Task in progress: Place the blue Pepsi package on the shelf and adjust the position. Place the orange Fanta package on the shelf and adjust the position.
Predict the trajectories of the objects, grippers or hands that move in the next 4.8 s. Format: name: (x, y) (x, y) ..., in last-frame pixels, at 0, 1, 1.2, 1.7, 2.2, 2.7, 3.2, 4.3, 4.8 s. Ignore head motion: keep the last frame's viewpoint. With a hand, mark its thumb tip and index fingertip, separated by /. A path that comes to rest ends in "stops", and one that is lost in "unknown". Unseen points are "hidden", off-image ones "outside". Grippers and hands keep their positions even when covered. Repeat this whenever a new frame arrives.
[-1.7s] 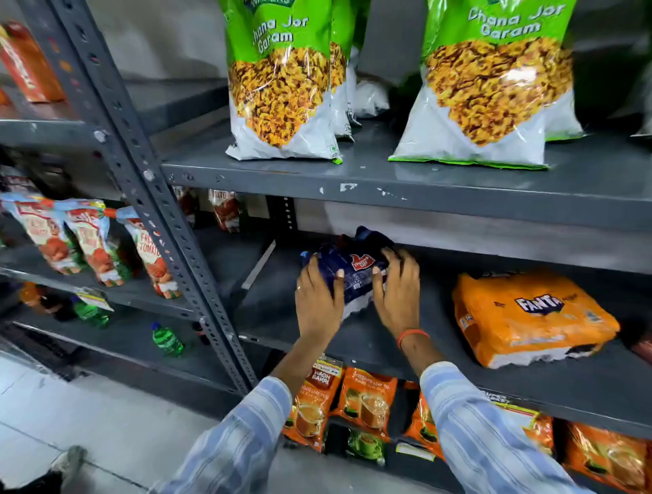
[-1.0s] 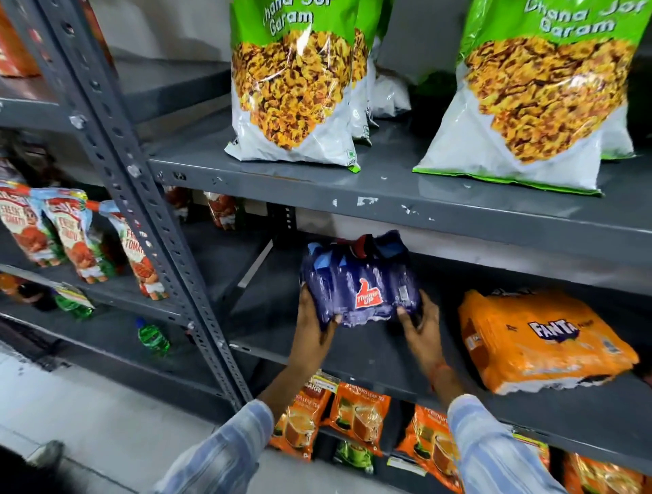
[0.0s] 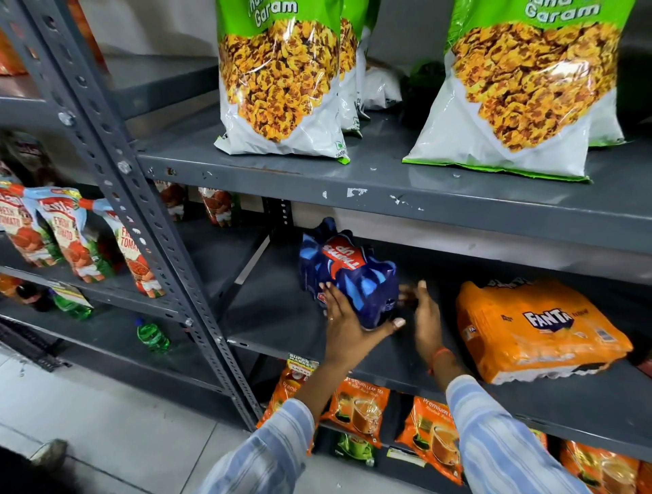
blue Thums Up soda multipack: (348, 273) (316, 276) (308, 285) (297, 296) (275, 296) stops
orange Fanta multipack: (540, 329) (540, 329) (540, 329) (540, 329) (540, 329) (531, 327) (541, 325) (516, 315) (509, 319)
left hand: (397, 318)/(328, 283) (276, 288)/(262, 281) (260, 295)/(243, 288) (246, 303)/(230, 294) (333, 319)/(289, 286) (525, 332)/(479, 337) (532, 358)/(489, 326) (502, 303)/(474, 299) (515, 343)/(454, 289)
right hand: (417, 284)/(391, 290) (367, 261)/(353, 263) (359, 281)/(351, 274) (342, 308)/(351, 295) (368, 303)/(380, 281) (571, 325)/(600, 315) (608, 363)/(614, 351) (561, 370)/(531, 366) (593, 304)/(565, 304)

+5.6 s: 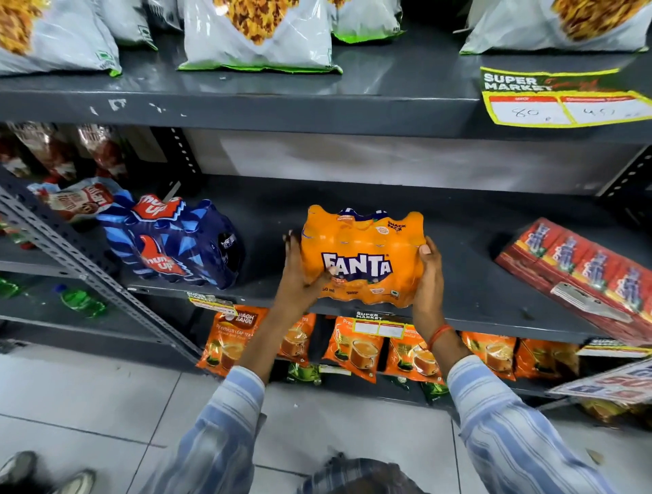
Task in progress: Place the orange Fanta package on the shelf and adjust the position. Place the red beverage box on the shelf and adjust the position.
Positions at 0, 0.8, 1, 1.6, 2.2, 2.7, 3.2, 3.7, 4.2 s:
red juice carton multipack: (583, 279) (553, 271) (555, 276) (550, 274) (583, 255) (576, 266) (580, 268) (592, 273) (593, 283)
left hand: (342, 266)/(300, 233) (559, 265)/(518, 248) (549, 254)/(517, 245) outside/(570, 289) outside/(636, 245) (570, 269)/(591, 234) (635, 277)/(613, 252) (604, 265)/(586, 234) (600, 294)/(572, 270)
right hand: (418, 254)/(419, 249) outside (651, 300)/outside (645, 277)/(629, 269) (649, 283)/(633, 288) outside outside outside/(643, 280) outside

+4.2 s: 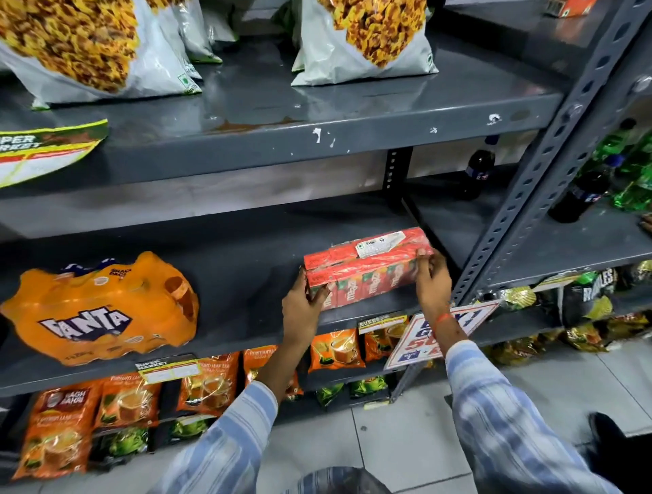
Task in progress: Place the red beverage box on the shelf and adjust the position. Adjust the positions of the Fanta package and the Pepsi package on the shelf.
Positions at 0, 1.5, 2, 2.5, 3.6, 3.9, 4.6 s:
orange Fanta multipack: (102, 311) (102, 311) (102, 311) (106, 309) (132, 308) stops
red juice carton multipack: (367, 269) (336, 283) (349, 286) stops
left hand: (330, 286)/(315, 269) (273, 313)/(266, 295) (265, 302)/(223, 274) (48, 319)/outside outside outside outside
right hand: (423, 254)/(423, 254) (386, 275)/(387, 275) unknown

